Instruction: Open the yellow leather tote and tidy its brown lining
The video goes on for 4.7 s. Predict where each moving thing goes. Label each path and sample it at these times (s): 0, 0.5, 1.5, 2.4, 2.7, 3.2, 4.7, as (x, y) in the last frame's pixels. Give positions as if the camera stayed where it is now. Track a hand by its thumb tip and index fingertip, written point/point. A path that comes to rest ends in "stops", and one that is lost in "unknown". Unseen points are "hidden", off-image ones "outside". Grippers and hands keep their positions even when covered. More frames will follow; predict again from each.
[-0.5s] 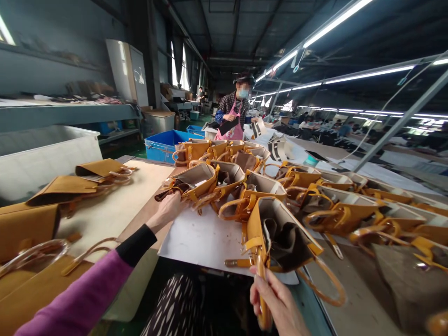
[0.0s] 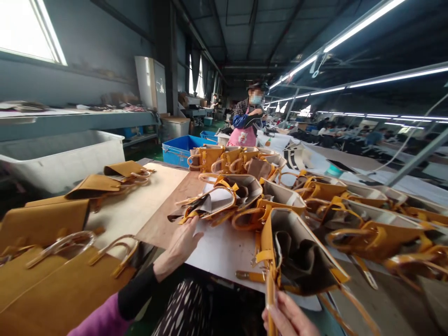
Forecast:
yellow leather tote with brown lining: (297, 254) (295, 254) (278, 264) (279, 276) (276, 267) (260, 261) (260, 261)
left hand: (199, 234)/(199, 220) (259, 300)/(248, 251) (243, 272)/(255, 257) (235, 269)/(234, 232) (223, 253)/(230, 224) (230, 255)/(245, 226) (255, 238)/(257, 241)

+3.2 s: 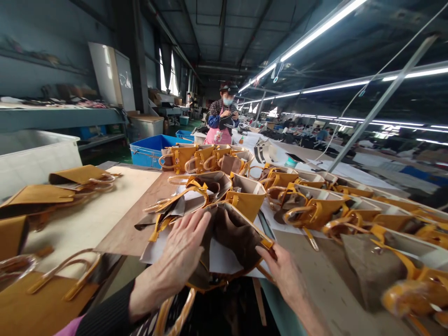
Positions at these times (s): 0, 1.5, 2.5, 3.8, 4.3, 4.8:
left hand: (197, 244)/(211, 216) (221, 226)/(223, 228) (222, 211)/(238, 198) (236, 215)/(235, 219) stops
right hand: (258, 246)/(258, 245) (259, 231)/(258, 233) (264, 230)/(265, 237) (269, 228)/(265, 223) (253, 218)/(253, 226) (247, 221)/(245, 226)

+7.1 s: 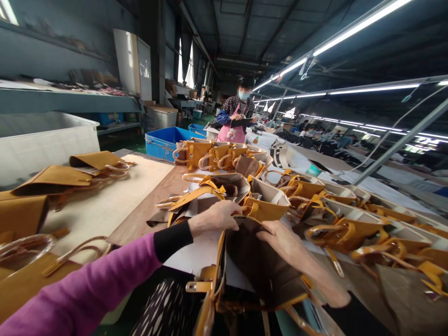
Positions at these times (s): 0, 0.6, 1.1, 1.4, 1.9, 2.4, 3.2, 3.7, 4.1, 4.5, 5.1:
yellow leather tote with brown lining: (255, 265) (272, 294) (271, 294) (273, 294) (269, 300) (275, 299) (276, 296) (275, 289) (273, 293) (263, 297) (274, 303)
left hand: (238, 230)/(240, 221) (261, 235)/(274, 240) (264, 236)/(264, 242) (264, 239)/(261, 243) (265, 255)/(265, 262) (265, 236)/(266, 242) (266, 233)/(272, 232) (266, 237)/(260, 236) (264, 231)/(261, 235) (250, 244)/(254, 237) (236, 248)/(232, 242)
right hand: (261, 232)/(259, 236) (278, 254)/(274, 256) (276, 249)/(274, 253) (275, 247)/(272, 247) (285, 259)/(281, 261) unknown

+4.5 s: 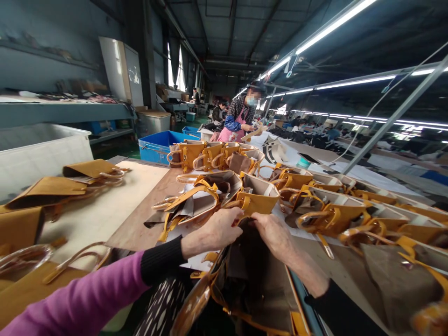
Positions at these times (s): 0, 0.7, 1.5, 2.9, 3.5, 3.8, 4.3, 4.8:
yellow leather tote with brown lining: (253, 278) (262, 281) (289, 269) (262, 273) (257, 268) (255, 265) (253, 265) (254, 271)
left hand: (239, 232)/(243, 226) (227, 237)/(224, 233) (252, 225)/(243, 223) (265, 222)/(264, 225) (229, 222)/(229, 223) stops
right hand: (252, 221)/(249, 223) (273, 233)/(284, 246) (294, 228)/(300, 235) (269, 221)/(263, 226) (265, 220)/(270, 230) (245, 217)/(247, 226) (234, 218)/(240, 230) (234, 219)/(239, 228)

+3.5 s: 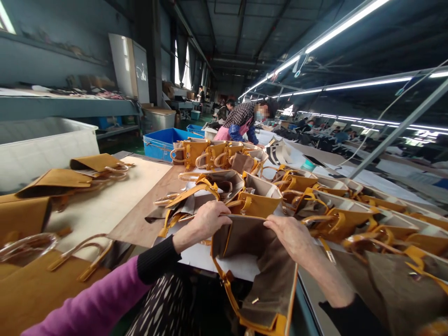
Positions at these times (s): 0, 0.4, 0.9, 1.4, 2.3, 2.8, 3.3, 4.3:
yellow leather tote with brown lining: (255, 269) (253, 266) (252, 266) (252, 271) (276, 274) (289, 276) (249, 256) (248, 238)
left hand: (229, 221)/(229, 222) (230, 219)/(231, 220) (228, 222)/(231, 219) (228, 220)/(230, 221) (227, 232)/(227, 228) (238, 232)/(240, 228) (231, 219)/(237, 218) (220, 210)/(231, 213)
right hand: (266, 221)/(270, 232) (246, 217)/(247, 226) (234, 217)/(239, 229) (234, 218)/(239, 228) unknown

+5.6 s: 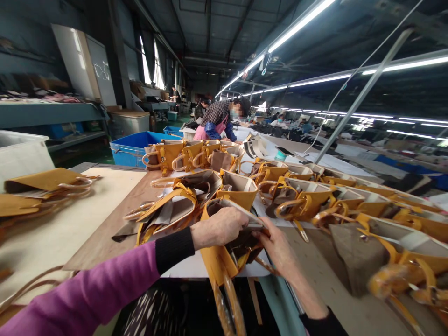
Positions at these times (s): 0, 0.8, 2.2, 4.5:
yellow leather tote with brown lining: (231, 238) (230, 236) (226, 239) (277, 286)
left hand: (237, 228)/(238, 235) (242, 235)/(259, 239) (233, 221)/(233, 227) (233, 271)/(231, 233)
right hand: (255, 233)/(252, 225) (253, 231)/(253, 227) (258, 234)/(248, 217) (344, 318)/(349, 314)

